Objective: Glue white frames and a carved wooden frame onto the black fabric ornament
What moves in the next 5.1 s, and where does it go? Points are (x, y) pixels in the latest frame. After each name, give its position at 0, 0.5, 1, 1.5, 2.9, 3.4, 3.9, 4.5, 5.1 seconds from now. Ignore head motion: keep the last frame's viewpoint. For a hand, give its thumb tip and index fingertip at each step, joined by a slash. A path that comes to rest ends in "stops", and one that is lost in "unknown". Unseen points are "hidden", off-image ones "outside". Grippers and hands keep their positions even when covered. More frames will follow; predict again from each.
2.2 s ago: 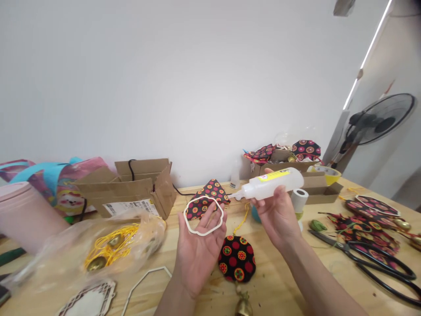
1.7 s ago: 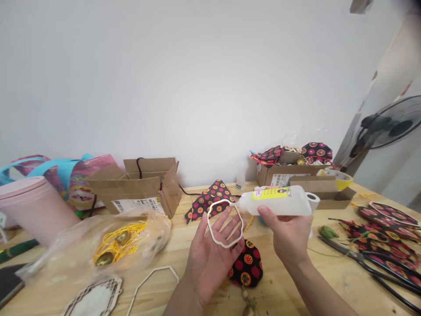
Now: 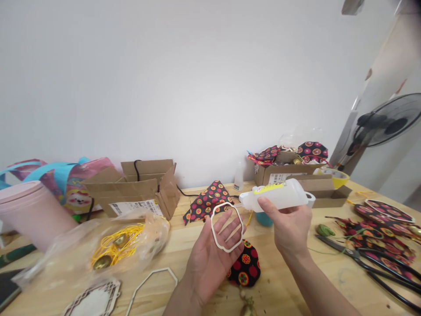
glue bottle with yellow label: (276, 196) (277, 196) (277, 196) (276, 196) (267, 205) (267, 205) (264, 213) (262, 218) (297, 195)
left hand: (212, 215)/(231, 210) (214, 216)/(233, 212) (217, 216)/(236, 213) (218, 217)/(236, 213) (214, 215)/(237, 215) (214, 215)/(238, 215) stops
right hand: (259, 197)/(265, 193) (259, 197)/(266, 193) (260, 196)/(266, 192) (258, 197)/(265, 193) (250, 209)/(254, 197) (249, 212)/(256, 199) (244, 223)/(253, 206) (242, 231)/(250, 213) (277, 197)/(285, 191)

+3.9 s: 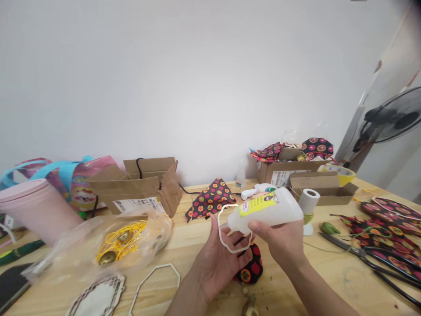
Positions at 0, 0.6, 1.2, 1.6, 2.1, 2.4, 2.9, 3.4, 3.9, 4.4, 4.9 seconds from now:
glue bottle with yellow label: (266, 211) (264, 216) (301, 192) (303, 213) (303, 213) (302, 212) (306, 213) (303, 211) (304, 212) (304, 214) (306, 219)
right hand: (245, 221)/(255, 204) (243, 229)/(251, 211) (280, 195)/(289, 188) (277, 215)/(292, 202) (275, 214)/(291, 200) (275, 214)/(289, 201) (278, 213)/(292, 204) (278, 214)/(292, 202) (277, 216)/(291, 202) (279, 219)/(292, 204) (277, 225)/(291, 206)

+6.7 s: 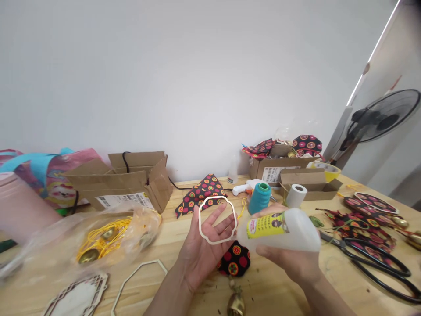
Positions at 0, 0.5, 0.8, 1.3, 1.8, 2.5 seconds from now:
glue bottle with yellow label: (279, 230) (276, 231) (273, 233) (266, 234) (261, 237) (258, 238)
right hand: (257, 245)/(262, 217) (254, 248)/(258, 221) (248, 250)/(256, 222) (244, 241)/(257, 219) (235, 249)/(249, 223) (232, 250)/(249, 217)

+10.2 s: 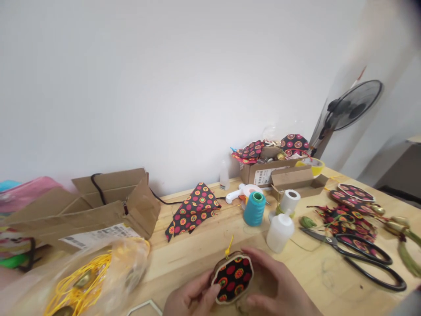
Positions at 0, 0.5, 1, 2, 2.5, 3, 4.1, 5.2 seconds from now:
white scalloped frame: (233, 279) (235, 284) (227, 268) (217, 250) (216, 255) (216, 255) (213, 241) (219, 260)
black patterned fabric ornament with bell: (233, 276) (235, 282) (227, 266) (217, 250) (216, 255) (216, 255) (213, 241) (219, 260)
right hand: (245, 297)/(239, 253) (246, 274)/(235, 272) (231, 277)/(222, 256) (232, 285)/(214, 229) (227, 293)/(213, 229) (226, 295)/(213, 229) (226, 251)/(215, 244) (227, 236)/(216, 237)

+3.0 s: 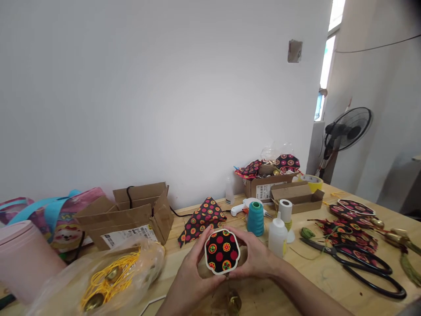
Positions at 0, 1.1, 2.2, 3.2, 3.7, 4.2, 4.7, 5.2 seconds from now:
white scalloped frame: (222, 252) (220, 240) (225, 255) (228, 264) (219, 262) (224, 248) (224, 251) (223, 253)
black patterned fabric ornament with bell: (222, 252) (220, 240) (225, 255) (228, 264) (219, 262) (224, 248) (224, 251) (223, 253)
left hand: (221, 273)/(208, 227) (219, 251)/(221, 250) (217, 250)/(222, 240) (222, 252)/(226, 243) (209, 243)/(217, 245) (223, 270)/(211, 229) (219, 271)/(204, 227) (223, 275)/(207, 227)
right hand: (230, 284)/(220, 230) (230, 245)/(221, 243) (231, 234)/(222, 238) (224, 245)/(223, 251) (229, 300)/(219, 230) (231, 284)/(226, 220) stops

